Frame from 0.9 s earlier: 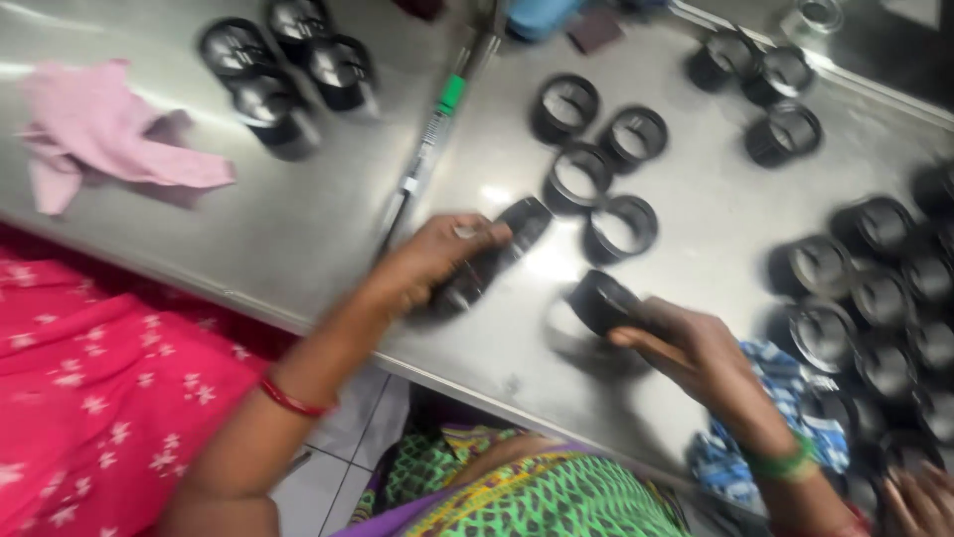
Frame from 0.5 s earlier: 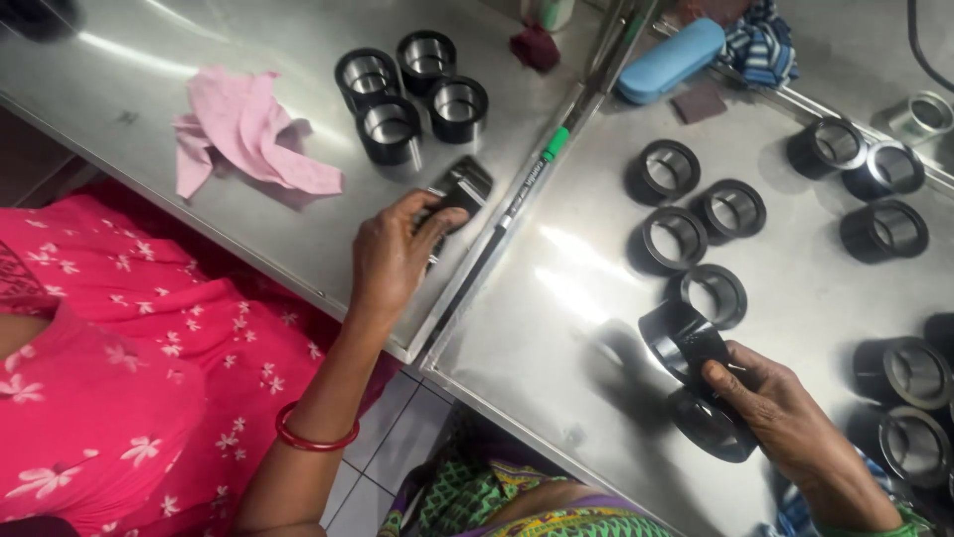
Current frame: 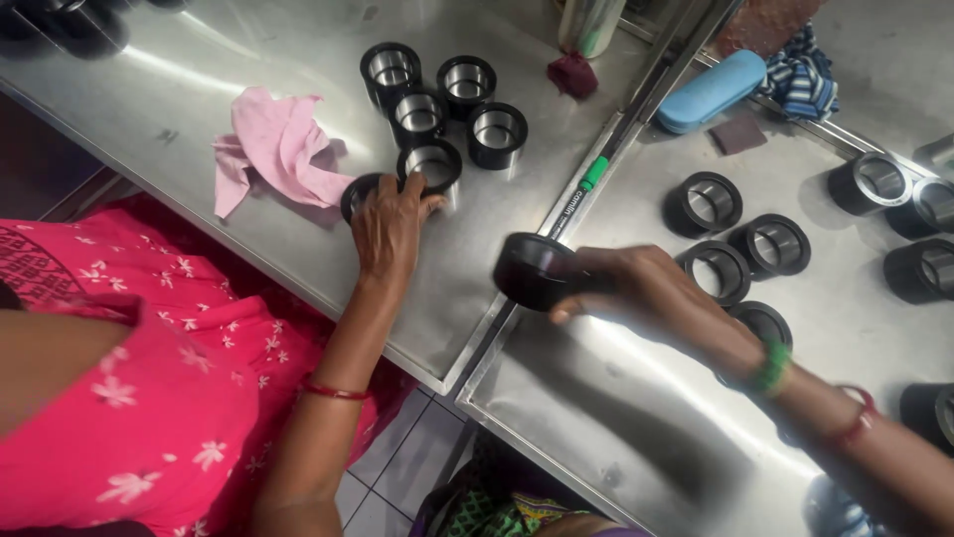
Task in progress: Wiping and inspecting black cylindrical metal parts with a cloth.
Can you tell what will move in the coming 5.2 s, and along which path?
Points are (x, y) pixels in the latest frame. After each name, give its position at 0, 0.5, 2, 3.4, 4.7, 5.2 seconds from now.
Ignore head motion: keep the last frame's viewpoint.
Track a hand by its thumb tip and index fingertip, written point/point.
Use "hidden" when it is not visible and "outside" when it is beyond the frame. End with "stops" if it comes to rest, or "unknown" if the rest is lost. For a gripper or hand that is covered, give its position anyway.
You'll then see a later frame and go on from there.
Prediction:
black metal cylindrical ring: (429, 167) (409, 139) stops
black metal cylindrical ring: (365, 200) (346, 160) (365, 207) stops
black metal cylindrical ring: (534, 270) (398, 190) (430, 219) stops
black metal cylindrical ring: (704, 204) (704, 204) (704, 204) (531, 263) (301, 128) (321, 144)
black metal cylindrical ring: (772, 246) (772, 246) (772, 246) (693, 265) (356, 164) (370, 179)
black metal cylindrical ring: (713, 273) (713, 273) (638, 213) hidden (231, 110) (263, 121)
black metal cylindrical ring: (757, 330) hidden (807, 301) (721, 335) hidden (430, 164)
left hand: (441, 200)/(416, 182) (317, 126)/(318, 132) (667, 251)/(666, 215) (546, 287)/(503, 265) (288, 116)/(272, 109) (312, 154)/(298, 162)
right hand: (562, 311)/(556, 275) (433, 223)/(431, 199) (746, 314)/(792, 295) (715, 288)/(698, 288) (397, 199)/(385, 159) (807, 373)/(798, 356)

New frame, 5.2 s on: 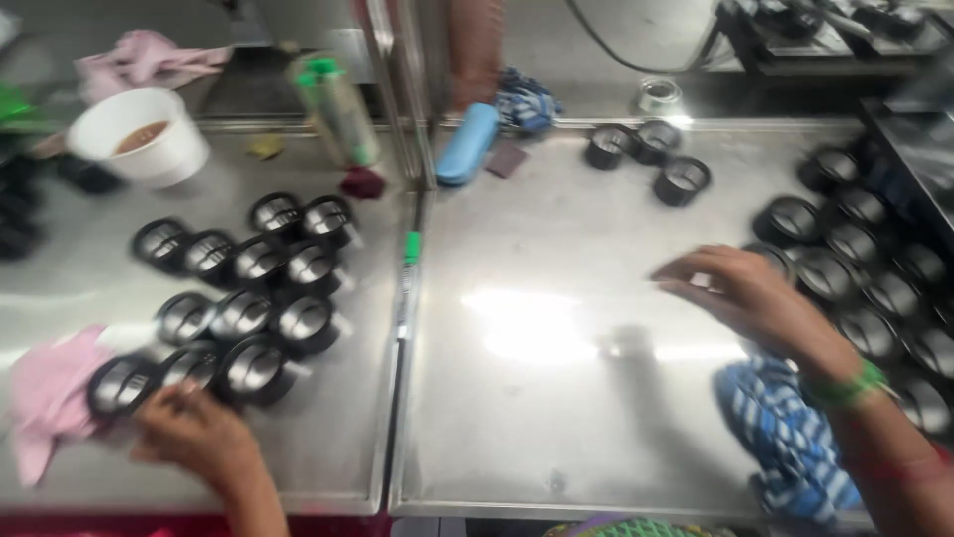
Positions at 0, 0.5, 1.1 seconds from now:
right hand: (665, 299)/(655, 289) (877, 448)/(887, 456) (914, 434)/(923, 460)

